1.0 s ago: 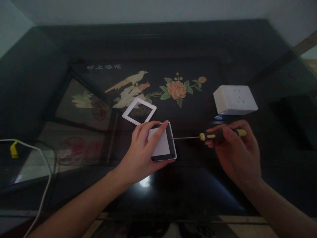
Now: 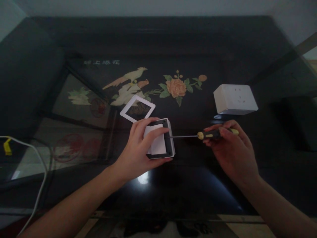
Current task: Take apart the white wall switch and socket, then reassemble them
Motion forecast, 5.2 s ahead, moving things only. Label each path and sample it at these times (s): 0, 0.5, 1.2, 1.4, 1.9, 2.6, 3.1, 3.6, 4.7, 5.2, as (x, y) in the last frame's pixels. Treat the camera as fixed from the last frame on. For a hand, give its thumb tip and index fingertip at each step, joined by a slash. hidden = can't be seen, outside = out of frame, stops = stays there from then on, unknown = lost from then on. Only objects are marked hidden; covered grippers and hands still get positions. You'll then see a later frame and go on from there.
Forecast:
yellow and black screwdriver: (207, 135) (219, 130) (211, 128) (212, 128) (212, 127) (229, 120) (178, 146) (147, 133) (124, 139) (125, 142)
wall switch body with dark interior: (159, 139) (162, 146) (159, 145) (159, 145) (159, 145) (177, 146) (173, 158) (173, 158) (178, 144) (178, 144)
white switch rocker cover: (159, 143) (165, 147) (110, 110) (113, 112) stops
left hand: (169, 155)/(167, 130) (172, 161)/(174, 138) (118, 112)/(112, 97) (118, 114)/(114, 100) (155, 169)/(161, 127) (170, 165)/(173, 129) (133, 140)/(140, 120) (137, 138)/(143, 133) (118, 142)/(123, 137) (118, 146)/(124, 139)
right hand: (218, 128)/(224, 130) (232, 122)/(238, 125) (225, 122)/(227, 123) (226, 123)/(227, 123) (226, 125)/(227, 114) (238, 118)/(236, 106) (180, 147)/(169, 138) (180, 150)/(178, 126) (173, 162)/(174, 127) (171, 164)/(174, 127)

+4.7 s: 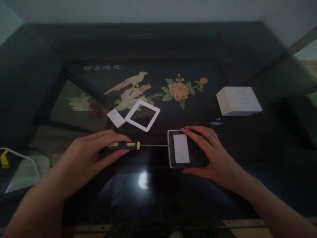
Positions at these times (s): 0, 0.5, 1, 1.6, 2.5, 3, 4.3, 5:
yellow and black screwdriver: (132, 145) (133, 149) (134, 145) (138, 142) (132, 146) (133, 147) (137, 148) (140, 146)
left hand: (126, 149)/(131, 144) (127, 154)/(132, 145) (131, 148)/(133, 144) (135, 144)/(136, 142) (127, 151)/(131, 145) (129, 151)/(131, 145) (135, 149)/(135, 149) (139, 148)/(140, 144)
right hand: (181, 166)/(182, 131) (180, 169)/(182, 131) (179, 167)/(182, 133) (180, 162)/(180, 134) (181, 160)/(180, 134) (181, 160)/(180, 134) (179, 161)/(181, 135) (184, 162)/(186, 131)

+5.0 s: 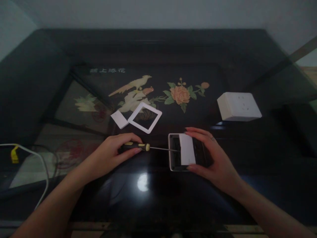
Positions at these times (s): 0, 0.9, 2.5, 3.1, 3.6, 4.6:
yellow and black screwdriver: (142, 147) (149, 165) (274, 136) (262, 144) (251, 154) (222, 116)
wall switch body with dark interior: (187, 152) (186, 155) (188, 153) (185, 153) (183, 148) (177, 141)
white switch rocker cover: (187, 149) (131, 132) (129, 137) stops
left hand: (141, 149)/(142, 145) (145, 169)/(145, 166) (171, 148)/(176, 137) (178, 173)/(182, 136) (177, 164)/(180, 133) (173, 157)/(174, 129)
right hand: (184, 164)/(187, 134) (137, 142)/(125, 122) (306, 128)/outside (286, 135)/(316, 125) (243, 153)/(249, 150) (227, 114)/(217, 88)

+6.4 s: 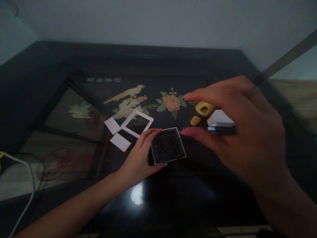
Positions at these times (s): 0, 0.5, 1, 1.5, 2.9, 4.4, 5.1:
left hand: (162, 161)/(162, 131) (167, 167)/(161, 129) (165, 159)/(161, 131) (163, 153)/(160, 128) (163, 156)/(161, 129) stops
right hand: (184, 123)/(184, 99) (186, 121)/(184, 96) (191, 115)/(186, 90) (190, 116)/(187, 96) (195, 120)/(194, 89) (186, 121)/(184, 101) (193, 123)/(184, 88)

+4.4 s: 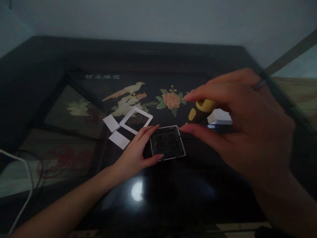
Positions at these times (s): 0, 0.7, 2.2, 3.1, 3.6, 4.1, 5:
right hand: (185, 118)/(183, 97) (192, 120)/(183, 83) (193, 117)/(182, 81) (197, 118)/(187, 83) (189, 123)/(181, 94) (185, 120)/(180, 97) (194, 118)/(181, 93)

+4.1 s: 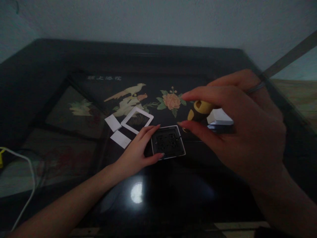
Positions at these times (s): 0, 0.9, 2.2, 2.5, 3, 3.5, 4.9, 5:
yellow and black screwdriver: (193, 117) (190, 119) (190, 119) (190, 119) (192, 117) (192, 117) (137, 116) (138, 118)
left hand: (162, 153)/(161, 127) (162, 153)/(160, 127) (162, 153)/(161, 126) (162, 153)/(161, 127) (162, 153)/(161, 127) (162, 153)/(161, 127) (141, 100)/(136, 62) (145, 104)/(144, 72)
right hand: (185, 119)/(180, 97) (193, 117)/(181, 93) (191, 114)/(182, 86) (182, 120)/(179, 97) (185, 115)/(180, 94) (191, 120)/(178, 87) (170, 166)/(168, 130) (168, 160)/(166, 131)

